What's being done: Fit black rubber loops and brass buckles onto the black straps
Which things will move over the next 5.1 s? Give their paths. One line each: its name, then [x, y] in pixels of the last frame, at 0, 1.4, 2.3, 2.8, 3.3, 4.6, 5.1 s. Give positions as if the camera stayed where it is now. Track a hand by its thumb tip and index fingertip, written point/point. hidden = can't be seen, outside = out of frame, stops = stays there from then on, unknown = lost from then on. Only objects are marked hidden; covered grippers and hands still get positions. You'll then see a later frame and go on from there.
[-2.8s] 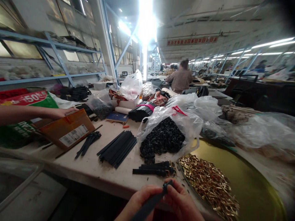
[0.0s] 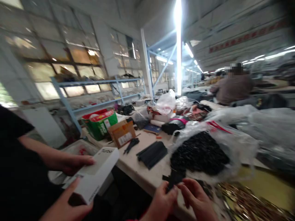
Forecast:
black strap: [171, 183] [169, 192] [177, 195] [179, 201] [174, 196] [175, 179] [177, 186]
brass buckle: hidden [175, 188] [174, 194] [175, 197] hidden hidden hidden
black rubber loop: hidden hidden hidden hidden hidden [182, 177] [183, 185]
left hand: [170, 183]/[171, 186] [167, 191]/[168, 200] [176, 197]/[175, 204] [178, 200]/[174, 206] [177, 197]/[177, 194] [176, 178]/[178, 184] unknown
right hand: [179, 182]/[181, 182] [178, 189]/[178, 188] [178, 195]/[178, 196] [179, 200]/[180, 205] [178, 190]/[179, 204] [183, 174]/[186, 182] unknown

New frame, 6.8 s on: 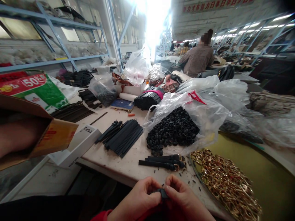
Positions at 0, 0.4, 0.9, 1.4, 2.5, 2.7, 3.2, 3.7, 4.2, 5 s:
black strap: [161, 194] [166, 209] [166, 219] [167, 216] [170, 208] [171, 202] [166, 172] [161, 176] stops
brass buckle: hidden hidden hidden hidden [181, 200] [179, 198] [185, 176] hidden hidden hidden
black rubber loop: [164, 193] [167, 202] [166, 210] [166, 210] hidden hidden hidden hidden hidden hidden
black strap: hidden hidden hidden hidden hidden hidden hidden [137, 135] [132, 148] [163, 176]
left hand: [165, 197]/[161, 192] [166, 207]/[163, 199] [166, 219]/[165, 209] [167, 212]/[169, 207] [165, 212]/[167, 199] [168, 209]/[165, 202] [166, 176]/[169, 173] [132, 142]/[133, 143] [128, 151]/[132, 146] [164, 181]/[168, 180]
right hand: [166, 187]/[168, 190] [169, 206]/[169, 198] [167, 210]/[171, 208] [170, 206]/[174, 208] [176, 207]/[174, 204] [173, 204]/[174, 204] [176, 176]/[178, 169] [168, 172]/[169, 159] [172, 176]/[169, 166] [166, 155]/[169, 163]

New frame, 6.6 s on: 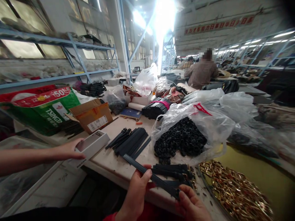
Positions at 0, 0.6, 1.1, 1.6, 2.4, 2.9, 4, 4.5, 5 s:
black strap: [151, 176] [147, 202] [181, 208] [180, 190] [174, 189] [169, 185] [174, 201] [170, 201] [168, 187]
brass buckle: hidden hidden hidden hidden [182, 194] [175, 190] [170, 200] [171, 197] hidden
left hand: [152, 170]/[150, 167] [170, 194]/[169, 196] [180, 213]/[184, 199] [181, 195]/[179, 201] [180, 196]/[179, 197] [173, 191]/[172, 194] [178, 207]/[171, 212] [173, 204]/[167, 205] [172, 192]/[168, 187]

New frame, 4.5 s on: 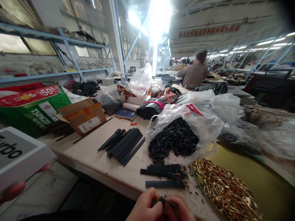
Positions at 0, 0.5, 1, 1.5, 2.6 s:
black strap: [162, 203] [161, 189] [152, 187] [158, 186] [165, 199]
black rubber loop: hidden hidden hidden [167, 185] [169, 196]
left hand: [165, 205]/[159, 206] [164, 193]/[160, 188] [159, 186]/[156, 190] [161, 186]/[160, 191] [164, 206]/[168, 199]

